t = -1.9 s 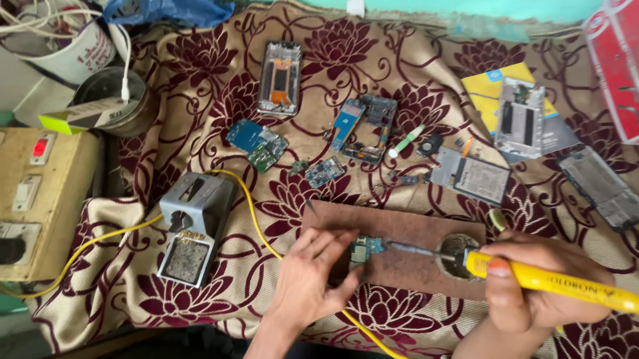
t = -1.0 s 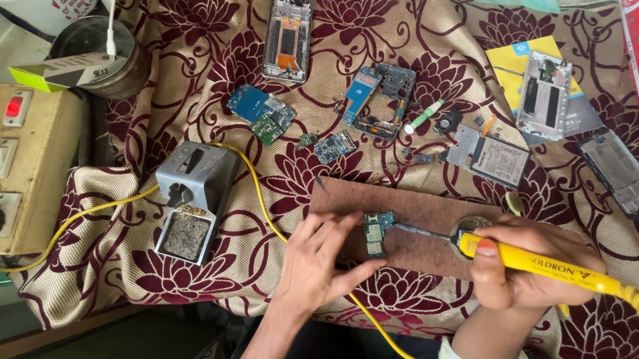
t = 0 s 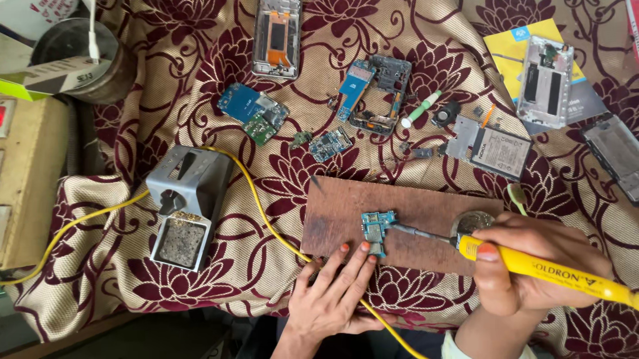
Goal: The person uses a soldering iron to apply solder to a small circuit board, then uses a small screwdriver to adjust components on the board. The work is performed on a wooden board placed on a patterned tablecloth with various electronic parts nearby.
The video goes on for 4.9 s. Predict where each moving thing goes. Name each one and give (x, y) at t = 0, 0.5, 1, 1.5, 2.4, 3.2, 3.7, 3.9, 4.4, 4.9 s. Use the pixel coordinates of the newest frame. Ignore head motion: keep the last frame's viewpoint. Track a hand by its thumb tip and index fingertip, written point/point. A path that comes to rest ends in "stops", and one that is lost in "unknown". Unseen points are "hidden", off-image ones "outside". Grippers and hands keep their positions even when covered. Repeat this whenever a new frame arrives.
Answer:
yellow soldering iron: (519, 262) (523, 269) (525, 267) (525, 268) (567, 284) (596, 261) (607, 252) (598, 266) (566, 316) (569, 298)
small blue circuit board: (376, 230) (376, 232) (372, 235) (374, 238) (374, 247) stops
left hand: (394, 323)/(370, 257) (408, 329)/(382, 259) (415, 307)/(376, 253) (404, 298)/(377, 258) (402, 301)/(346, 280) (401, 298)/(358, 284) (400, 298)/(360, 281) (399, 297)/(360, 279) (397, 296)/(362, 278) (394, 294)/(361, 279)
right hand: (489, 243)/(495, 222) (493, 251)/(501, 229) (490, 252)/(498, 230) (498, 251)/(515, 235) (529, 294)/(528, 243) unknown

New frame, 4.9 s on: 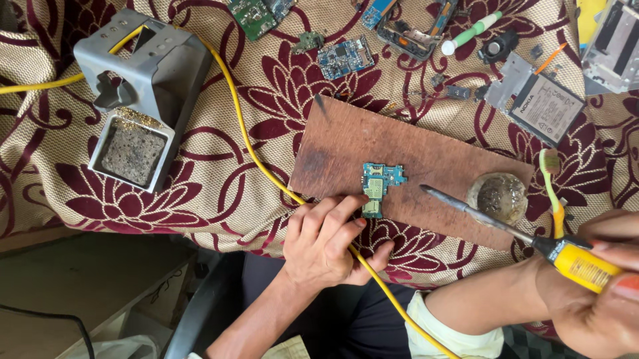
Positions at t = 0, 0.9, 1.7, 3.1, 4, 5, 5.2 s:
yellow soldering iron: (589, 270) (628, 283) (237, 236) outside outside (27, 121) (27, 121)
small blue circuit board: (377, 186) (372, 191) (375, 145) stops
small green and white screwdriver: (471, 33) (471, 33) (471, 33) (471, 33) (471, 33) (471, 33) outside
left hand: (390, 241)/(356, 221) (388, 242)/(351, 232) (223, 254)/(156, 249) (149, 254)/(107, 261) outside (231, 204)/(206, 165) (386, 192)/(360, 149)
right hand: (621, 282)/(596, 260) outside (130, 254)/(120, 239) (619, 202)/(615, 198) (616, 191)/(606, 196) outside outside

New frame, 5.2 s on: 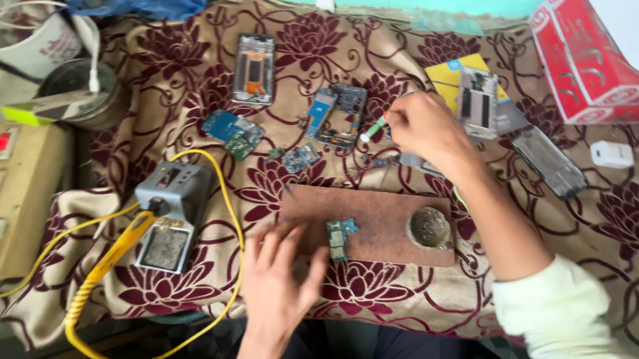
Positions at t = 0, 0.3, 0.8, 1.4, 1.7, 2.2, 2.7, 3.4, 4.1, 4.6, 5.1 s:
small blue circuit board: (338, 237) (347, 241) (348, 238) (349, 244) (347, 242) (350, 241) (347, 239) (345, 235) (354, 233) (356, 229) (355, 228)
small green and white screwdriver: (373, 130) (378, 137) (427, 98) (407, 291) (399, 289) (389, 284) (376, 277) (370, 279) (374, 267) (373, 269) (367, 249)
left hand: (320, 257)/(295, 232) (342, 258)/(323, 224) (329, 254)/(316, 242) (325, 262)/(311, 242) (324, 262)/(313, 245) (328, 268)/(317, 254) (328, 266)/(315, 247) (324, 260)/(316, 250) (324, 263)/(321, 245) (324, 262)/(324, 250) (327, 261)/(321, 251)
right hand: (391, 119)/(393, 117) (375, 123)/(385, 131) (405, 101)/(414, 105) (388, 283)/(391, 275) (380, 281)/(384, 271) (372, 284)/(375, 269) (362, 286)/(364, 271) (347, 282)/(356, 273) (351, 276)/(354, 267) (341, 270)/(350, 265) (346, 262)/(352, 254)

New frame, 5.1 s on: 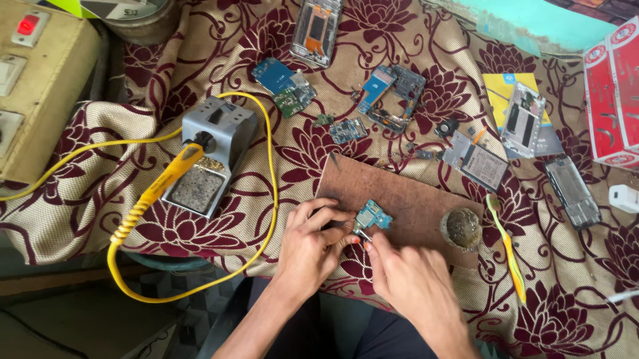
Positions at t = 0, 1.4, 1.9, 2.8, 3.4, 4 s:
small blue circuit board: (370, 217) (370, 223) (369, 222) (357, 240) (370, 214) (354, 199)
small green and white screwdriver: (366, 240) (375, 250) (368, 242) (379, 266) (375, 242) (382, 218)
left hand: (354, 244)/(350, 232) (352, 240)/(334, 186) (350, 239)/(326, 171) (377, 267)/(335, 192) (378, 234)/(349, 193) (359, 222)/(344, 198)
right hand: (371, 249)/(375, 242) (378, 267)/(381, 243) (383, 276)/(373, 236) (388, 272)/(369, 255) (378, 253)/(374, 237) (382, 222)/(382, 208)

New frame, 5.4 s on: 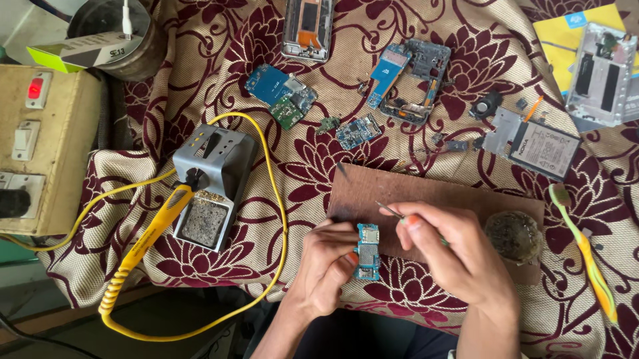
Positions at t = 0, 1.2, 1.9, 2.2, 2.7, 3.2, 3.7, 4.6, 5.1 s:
small blue circuit board: (367, 252) (367, 262) (375, 248) (371, 237) (370, 226) (368, 220) (381, 230) (389, 224) (387, 223)
small green and white screwdriver: (411, 222) (407, 257) (410, 246) (415, 242) (416, 253) (403, 256) (449, 267) (438, 285) (435, 287)
left hand: (352, 273)/(338, 266) (353, 276)/(336, 270) (371, 269)/(366, 270) (367, 262)/(385, 253) (374, 244)/(394, 249) (374, 240)/(390, 248) (360, 248)/(393, 241) (383, 240)/(409, 236) (387, 241)/(410, 234)
right hand: (406, 226)/(391, 212) (423, 266)/(405, 247) (427, 260)/(408, 241) (431, 254)/(415, 235) (421, 263)/(411, 246) (403, 257)/(399, 243) (445, 274)/(439, 241) (419, 274)/(417, 255) (420, 277)/(420, 260)

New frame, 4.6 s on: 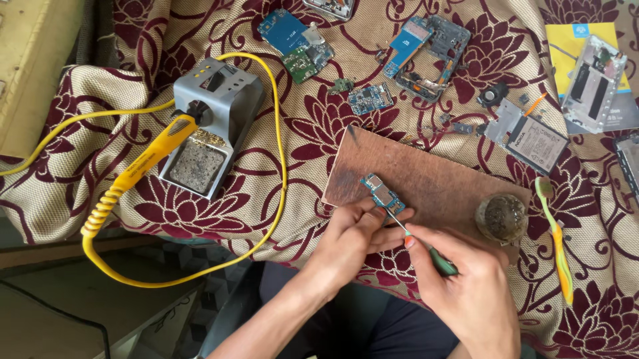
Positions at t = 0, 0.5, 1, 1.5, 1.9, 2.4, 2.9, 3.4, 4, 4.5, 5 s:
small blue circuit board: (382, 194) (381, 194) (381, 192) (392, 202) (377, 210) (390, 215) (384, 208) (389, 210) (389, 214) (386, 216) (384, 225)
small green and white screwdriver: (429, 252) (426, 255) (413, 252) (421, 257) (411, 259) (407, 254) (405, 234) (389, 239) (445, 256) (415, 239) (468, 211)
left hand: (376, 209)/(400, 208) (380, 210)/(402, 206) (378, 208)/(401, 210) (391, 220)/(407, 238) (381, 225)/(392, 246) (390, 233)/(384, 264) (383, 225)/(379, 253) (384, 224)/(381, 254) (389, 232)/(380, 261) (390, 252)/(381, 270) (385, 248)/(385, 273)
right hand: (412, 241)/(412, 224) (412, 245)/(413, 229) (403, 238)/(408, 226) (411, 250)/(411, 241) (398, 247)/(410, 243) (414, 271)/(412, 244) (415, 246)/(411, 238) (394, 248)/(386, 246) (410, 245)/(419, 231) (403, 242)/(400, 215) (440, 202)/(434, 181)

